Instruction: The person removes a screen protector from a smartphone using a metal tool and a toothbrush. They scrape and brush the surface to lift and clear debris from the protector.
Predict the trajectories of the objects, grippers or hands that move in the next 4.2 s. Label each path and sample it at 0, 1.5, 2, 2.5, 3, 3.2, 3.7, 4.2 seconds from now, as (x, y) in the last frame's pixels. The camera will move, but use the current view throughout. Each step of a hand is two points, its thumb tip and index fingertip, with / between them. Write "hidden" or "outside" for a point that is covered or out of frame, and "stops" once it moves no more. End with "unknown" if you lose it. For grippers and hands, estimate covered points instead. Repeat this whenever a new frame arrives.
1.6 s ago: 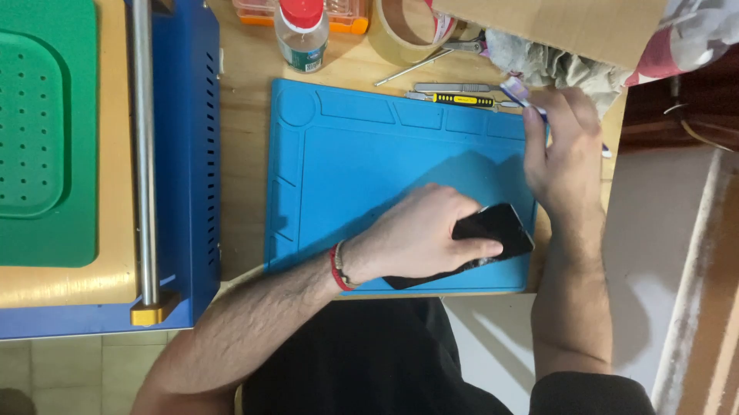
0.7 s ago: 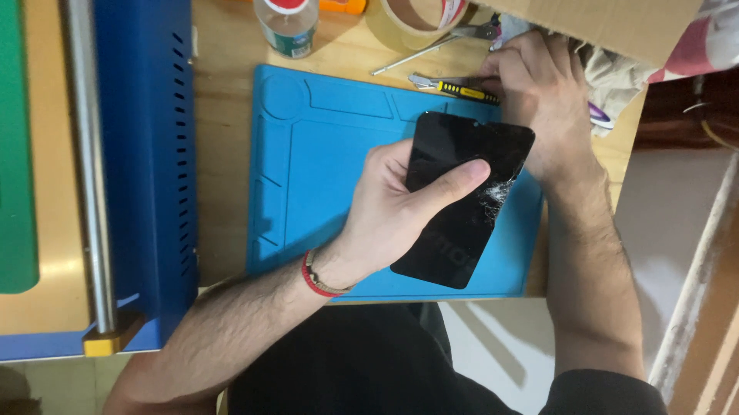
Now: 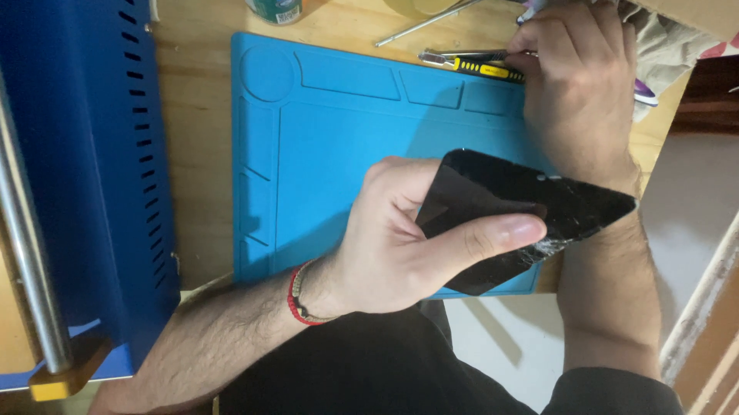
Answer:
black smartphone with cracked screen: (508, 219) (485, 184) (491, 175) (489, 179) (500, 189) (499, 185) (488, 174) (477, 168)
metal scalpel: (483, 54) hidden (640, 173) (618, 181) (645, 188) (645, 194) (641, 181) (616, 179)
left hand: (531, 231)/(531, 219) (503, 160)/(504, 155) (510, 166)/(505, 163) (513, 176)/(508, 172) (517, 193)/(513, 182) (513, 183)/(503, 183) (506, 167)/(499, 168) (497, 154)/(491, 159)
right hand: (522, 50)/(525, 51) (679, 98)/(634, 71) (672, 170)/(645, 157) (653, 182)/(639, 168) (655, 201)/(659, 170) (648, 219)/(656, 188) (633, 202)/(623, 181) (578, 185)/(582, 180)

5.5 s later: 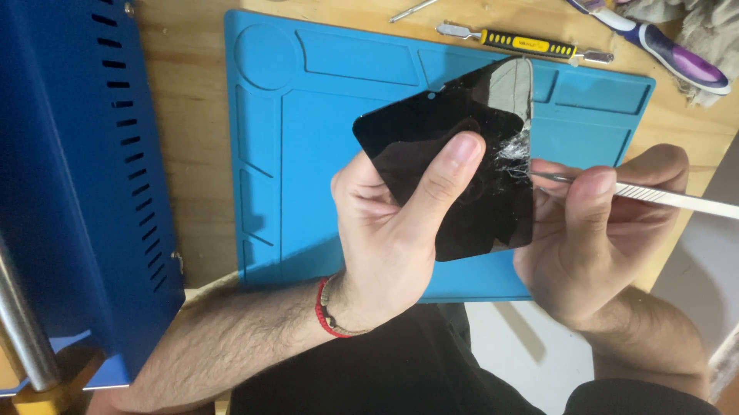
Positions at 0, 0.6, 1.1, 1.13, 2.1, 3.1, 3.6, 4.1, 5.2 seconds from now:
black smartphone with cracked screen: (464, 164) (465, 163) (464, 162) (464, 162) (470, 152) (500, 180) (517, 189) (515, 192) (513, 201)
metal scalpel: (649, 195) (644, 193) (641, 192) (640, 192) (639, 181) (693, 146) (713, 183) (714, 187) (707, 191)
left hand: (470, 148)/(471, 172) (469, 146)/(468, 169) (470, 146)/(471, 158) (470, 146)/(471, 156) (465, 138)/(470, 150) (521, 164)/(523, 168) (543, 183)/(540, 183) (540, 180)/(520, 202) (535, 174)/(536, 170)
right hand: (603, 176)/(620, 177) (590, 174)/(606, 181) (585, 173)/(596, 182) (585, 172)/(595, 182) (599, 154)/(604, 178) (666, 143)/(662, 139) (698, 172)/(643, 174) (680, 164)/(638, 176) (700, 167)/(636, 177)

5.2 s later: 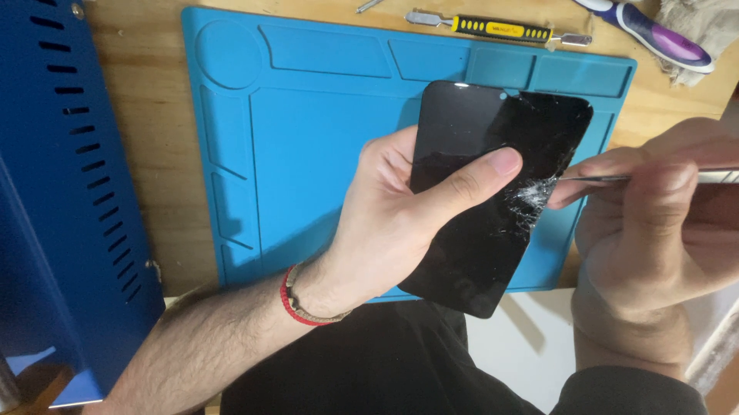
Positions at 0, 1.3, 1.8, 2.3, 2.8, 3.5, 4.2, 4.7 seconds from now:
black smartphone with cracked screen: (487, 194) (484, 184) (477, 182) (473, 182) (471, 181) (472, 184) (468, 183) (465, 185)
metal scalpel: (687, 174) (674, 155) (657, 144) (647, 140) (644, 135) (645, 125) (658, 132) (642, 132)
left hand: (506, 165)/(509, 161) (510, 171)/(490, 200) (506, 165)/(488, 196) (502, 162)/(472, 196) (499, 160)/(491, 176) (501, 161)/(467, 199) (499, 158)/(471, 197) (495, 157)/(459, 199)
right hand: (677, 150)/(617, 163) (640, 141)/(605, 164) (601, 136)/(578, 161) (590, 135)/(619, 123) (580, 135)/(609, 131) (597, 152)/(608, 131) (616, 137)/(615, 123) (587, 141)/(607, 129)

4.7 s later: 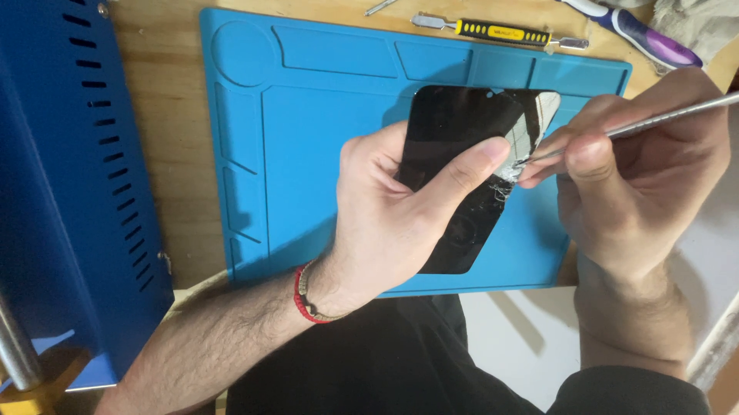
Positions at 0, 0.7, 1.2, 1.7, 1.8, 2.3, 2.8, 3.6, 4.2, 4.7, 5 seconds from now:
black smartphone with cracked screen: (468, 175) (465, 175) (461, 174) (465, 168) (465, 169) (462, 164) (468, 173) (465, 174) (451, 177) stops
metal scalpel: (635, 127) (632, 120) (625, 110) (620, 102) (619, 102) (637, 108) (644, 118) (627, 117) (627, 99) (615, 88) (639, 93)
left hand: (496, 148)/(462, 189) (493, 146)/(458, 187) (491, 142)/(468, 176) (493, 141)/(462, 185) (491, 143)/(449, 192) (489, 135)/(444, 182) (498, 146)/(471, 179) (497, 144)/(446, 185) (485, 135)/(435, 180) (481, 129)/(447, 173) (486, 132)/(431, 180)
right hand: (583, 135)/(602, 125) (572, 122)/(593, 125) (563, 121)/(586, 118) (558, 111)/(575, 123) (556, 112)/(576, 122) (581, 114)/(601, 115) (582, 120)/(602, 110) (558, 125)/(587, 119) (546, 117)/(568, 117) (527, 116)/(547, 123) (554, 109)/(575, 113)

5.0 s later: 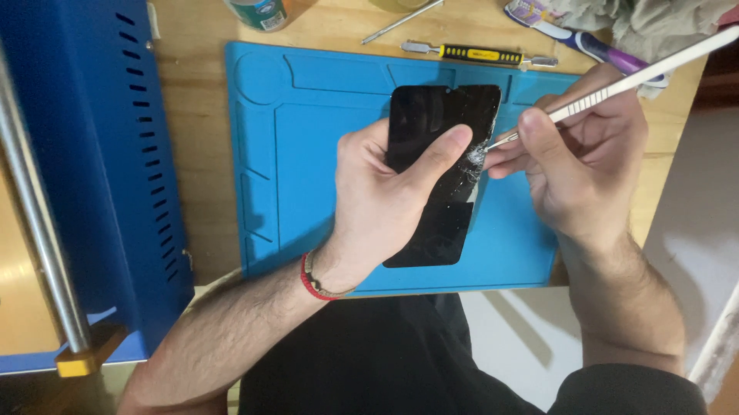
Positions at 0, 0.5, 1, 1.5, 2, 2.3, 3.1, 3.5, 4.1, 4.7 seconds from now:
metal scalpel: (595, 98) (574, 99) (564, 101) (580, 92) (560, 99) (568, 94) (559, 99) (561, 99) (559, 98) (595, 97)
left hand: (464, 133)/(419, 176) (459, 131)/(430, 172) (458, 128)/(420, 172) (467, 135)/(419, 174) (462, 132)/(407, 173) (466, 133)/(407, 175) (462, 131)/(406, 172) (463, 131)/(408, 174) (463, 129)/(408, 172) (462, 131)/(435, 169)
right hand: (525, 114)/(544, 117) (505, 119)/(522, 127) (497, 123)/(512, 128) (513, 119)/(530, 120) (494, 131)/(510, 131) (512, 117)/(529, 120) (499, 130)/(511, 128) (502, 129)/(514, 127) (504, 124)/(517, 127) (531, 111)/(545, 113)

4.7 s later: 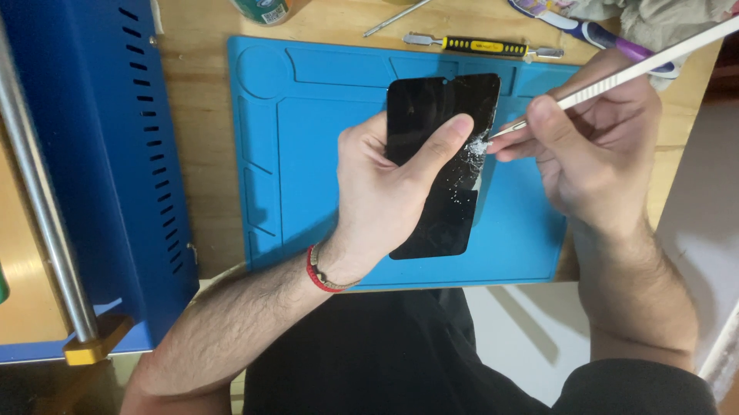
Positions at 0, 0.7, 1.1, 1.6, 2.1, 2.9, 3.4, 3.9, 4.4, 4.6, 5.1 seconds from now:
metal scalpel: (600, 86) (570, 93) (575, 92) (570, 97) (580, 97) (560, 90) (572, 84) (570, 90) (578, 91) (574, 95) (561, 87)
left hand: (463, 122)/(436, 161) (459, 119)/(408, 166) (461, 116)/(427, 160) (450, 113)/(427, 157) (451, 116)/(441, 147) (461, 116)/(427, 162) (458, 113)/(415, 163) (458, 115)/(432, 153) (458, 112)/(412, 162) (454, 112)/(431, 153) (460, 115)/(432, 156)
right hand: (534, 102)/(550, 105) (503, 115)/(518, 122) (509, 111)/(529, 118) (508, 107)/(525, 120) (518, 100)/(536, 115) (498, 116)/(510, 118) (514, 106)/(526, 104) (506, 109)/(525, 111) (519, 100)/(531, 111) (512, 102)/(530, 112) (504, 109)/(523, 109)

